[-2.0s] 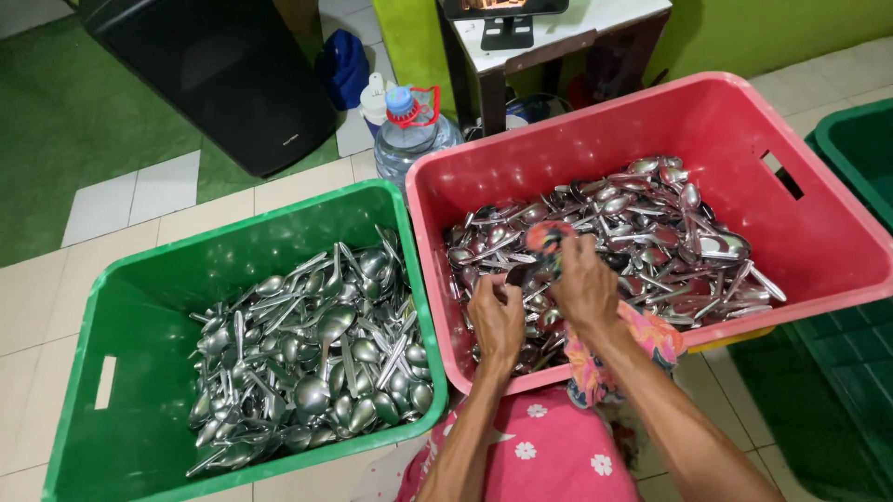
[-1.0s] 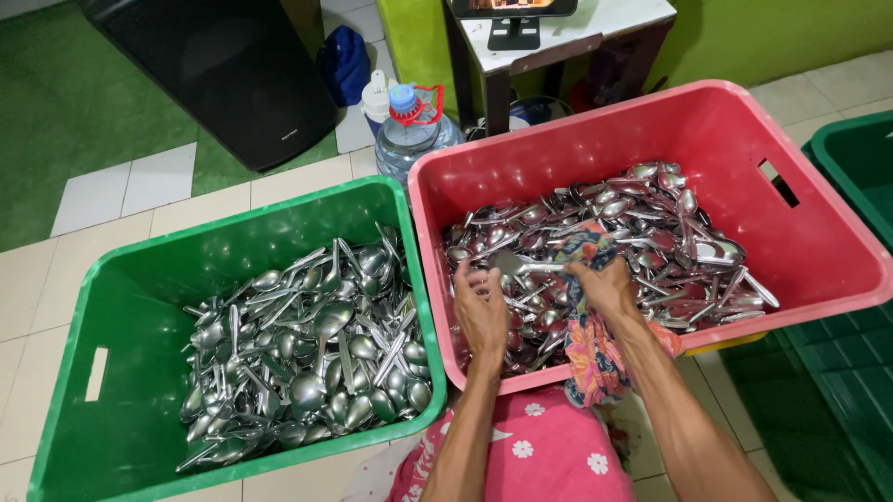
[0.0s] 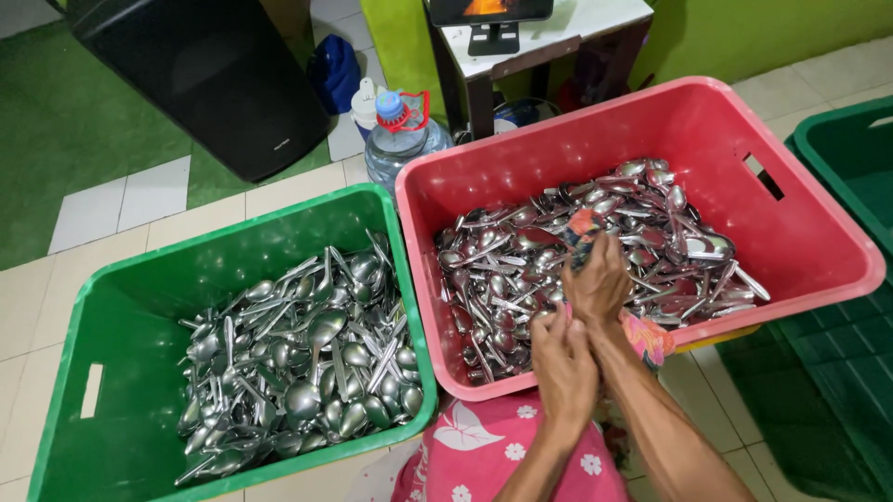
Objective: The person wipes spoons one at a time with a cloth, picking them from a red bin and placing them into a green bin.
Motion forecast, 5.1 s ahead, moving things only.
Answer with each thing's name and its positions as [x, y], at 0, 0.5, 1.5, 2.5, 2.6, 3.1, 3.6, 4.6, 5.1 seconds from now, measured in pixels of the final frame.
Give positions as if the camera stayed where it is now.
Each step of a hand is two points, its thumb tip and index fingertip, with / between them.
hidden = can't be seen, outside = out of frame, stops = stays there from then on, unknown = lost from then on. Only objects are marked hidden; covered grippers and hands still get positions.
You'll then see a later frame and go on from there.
floral cloth: [621, 321] [584, 340] [595, 350] [588, 349] [589, 351] [577, 341] [604, 348] [578, 334] [578, 344]
steel spoon: [576, 245] [526, 242] [508, 297] [526, 285] [519, 285] [530, 278] [506, 287] [535, 290] [528, 293]
left hand: [576, 321]/[569, 305] [545, 261]/[537, 262] [512, 303]/[513, 312] [512, 307]/[514, 322] [504, 303]/[508, 318] [514, 302]/[512, 307] [503, 300]/[515, 307] [519, 312]/[526, 320] [514, 310]/[522, 326]
right hand: [576, 251]/[598, 238] [564, 254]/[568, 254] [549, 290]/[536, 251] [556, 279]/[560, 242] [550, 261]/[563, 250] [551, 248]/[564, 266] [538, 267]/[544, 257] [567, 261]/[563, 269] [564, 258]/[566, 259]

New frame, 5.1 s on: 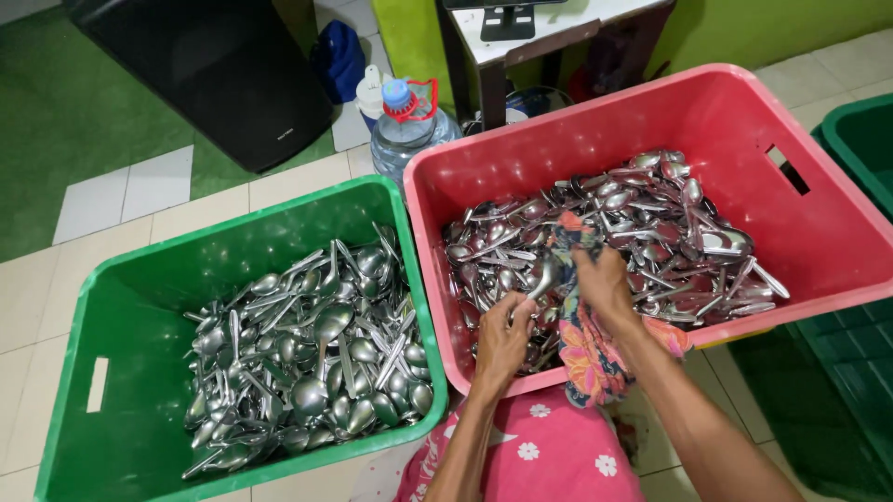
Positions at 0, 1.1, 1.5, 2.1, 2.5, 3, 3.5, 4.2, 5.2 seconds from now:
floral cloth: [589, 335] [591, 344] [593, 343] [591, 350] [603, 345] [592, 345] [599, 353] [605, 336] [594, 360]
steel spoon: [540, 283] [509, 281] [548, 307] [534, 273] [521, 274] [530, 279] [543, 268] [561, 253] [522, 237]
left hand: [526, 300]/[533, 316] [498, 278]/[510, 289] [545, 309]/[556, 321] [519, 296]/[524, 290] [509, 287]/[519, 275] [513, 280]/[527, 277] [484, 253]/[523, 241] [579, 314]/[568, 300] [521, 251]/[529, 234]
right hand: [577, 247]/[578, 248] [552, 263]/[557, 257] [550, 265]/[549, 247] [562, 258]/[575, 244] [551, 256]/[558, 248] [548, 258]/[564, 244] [526, 294]/[513, 282] [573, 239]/[565, 268] [537, 271]/[545, 255]

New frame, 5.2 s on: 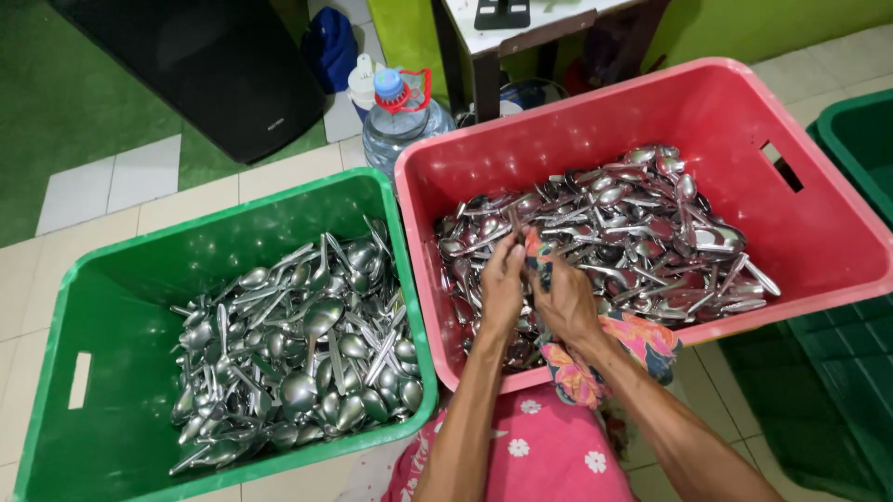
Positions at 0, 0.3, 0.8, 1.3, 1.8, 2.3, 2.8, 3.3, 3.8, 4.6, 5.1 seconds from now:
floral cloth: [589, 356] [593, 343] [588, 341] [587, 343] [615, 333] [615, 336] [618, 336] [613, 339] [616, 340] [607, 339] [604, 340]
steel spoon: [518, 231] [494, 242] [526, 260] [369, 254] hidden hidden hidden hidden hidden hidden hidden
steel spoon: hidden hidden hidden hidden hidden hidden hidden hidden [512, 254] [513, 272] [526, 278]
left hand: [517, 245]/[525, 228] [495, 254]/[501, 243] [517, 280]/[519, 283] [373, 260]/[407, 261] [469, 260]/[476, 253] [511, 249]/[495, 260] [499, 257]/[472, 260] [493, 266]/[480, 270] [493, 276]/[497, 290] [513, 286]/[515, 299] [515, 287]/[521, 305]
right hand: [533, 266]/[541, 250] [551, 251]/[556, 261] [570, 238]/[572, 234] [548, 259]/[543, 260] [614, 222]/[611, 226] [590, 239]/[595, 244] [590, 236]/[596, 236] [587, 237]/[600, 239] [568, 247]/[581, 237] [531, 270]/[532, 248] [538, 268]/[543, 244]

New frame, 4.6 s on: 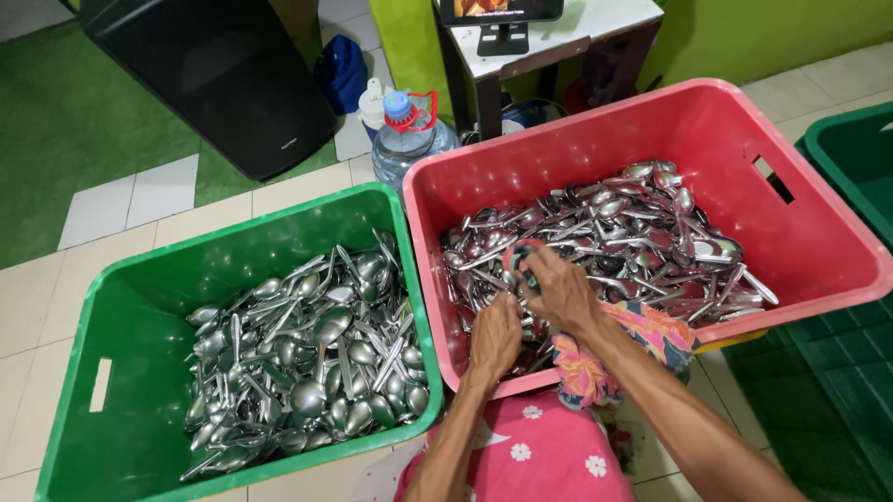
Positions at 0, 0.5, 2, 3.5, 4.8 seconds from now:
steel spoon: [511, 283] [523, 288] [525, 288] [525, 296] [517, 271]
left hand: [511, 296]/[512, 310] [513, 298]/[519, 315] [514, 301]/[518, 320] [520, 308]/[517, 312] [531, 304]/[528, 302]
right hand: [528, 281]/[529, 259] [535, 280]/[540, 256] [554, 278]/[543, 257] [526, 297]/[516, 262] [531, 265]/[536, 266]

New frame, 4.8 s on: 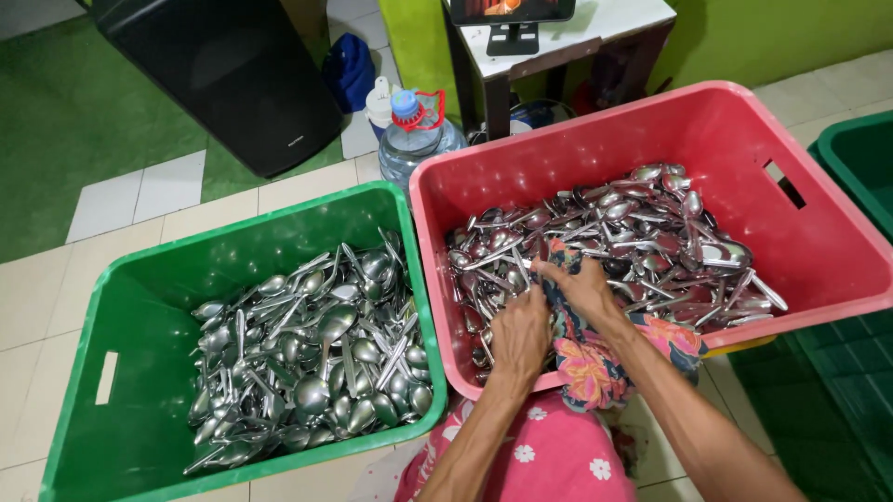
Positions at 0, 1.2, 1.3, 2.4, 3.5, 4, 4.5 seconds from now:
floral cloth: [593, 346] [614, 346] [614, 345] [589, 341] [578, 328] [587, 339] [594, 332]
steel spoon: [523, 272] [512, 261] [512, 263] [537, 244] [541, 256] [546, 299] [564, 307]
left hand: [537, 304]/[534, 302] [512, 253]/[509, 262] [501, 246]/[518, 267] [515, 289]/[523, 281] [519, 294]/[524, 302] [546, 311]/[533, 329] [554, 320]/[541, 342]
right hand: [537, 265]/[542, 267] [550, 268]/[548, 252] [546, 286]/[534, 252] [566, 248]/[548, 243] [557, 254]/[547, 251] [565, 252]/[561, 260] [601, 232]/[600, 250]

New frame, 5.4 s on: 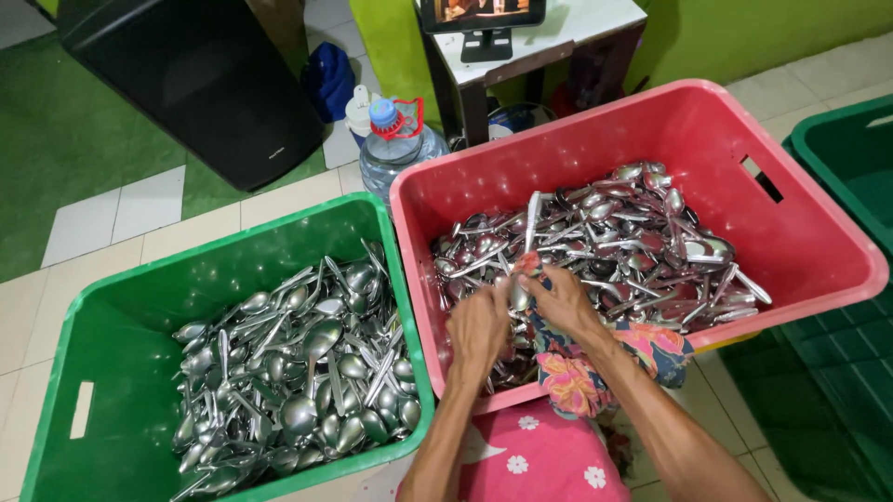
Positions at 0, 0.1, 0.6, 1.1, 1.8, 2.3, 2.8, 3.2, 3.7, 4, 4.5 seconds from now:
floral cloth: [586, 363] [588, 354] [590, 353] [593, 354] [579, 350] [588, 357] [590, 361] [592, 356] [596, 358] [597, 348] [605, 353]
steel spoon: [527, 251] [511, 248] [506, 268] [522, 287] [527, 285] [537, 329] [465, 292] [488, 293] hidden hidden hidden
left hand: [505, 284]/[502, 322] [488, 261]/[482, 263] [485, 286]/[483, 284] [518, 297]/[523, 312] [524, 290]/[537, 317] [523, 258]/[528, 243] [435, 215]/[446, 204] [477, 226]/[505, 223] [341, 199]/[363, 199] [346, 223]/[327, 210] [483, 260]/[481, 255]
right hand: [520, 275]/[521, 277] [519, 280]/[525, 277] [545, 250]/[545, 263] [531, 269]/[539, 261] [519, 277]/[522, 281] [516, 290]/[516, 295] [496, 321]/[497, 328] [506, 299]/[501, 275] [500, 286]/[508, 299] [570, 237]/[566, 256] [550, 269]/[557, 256]

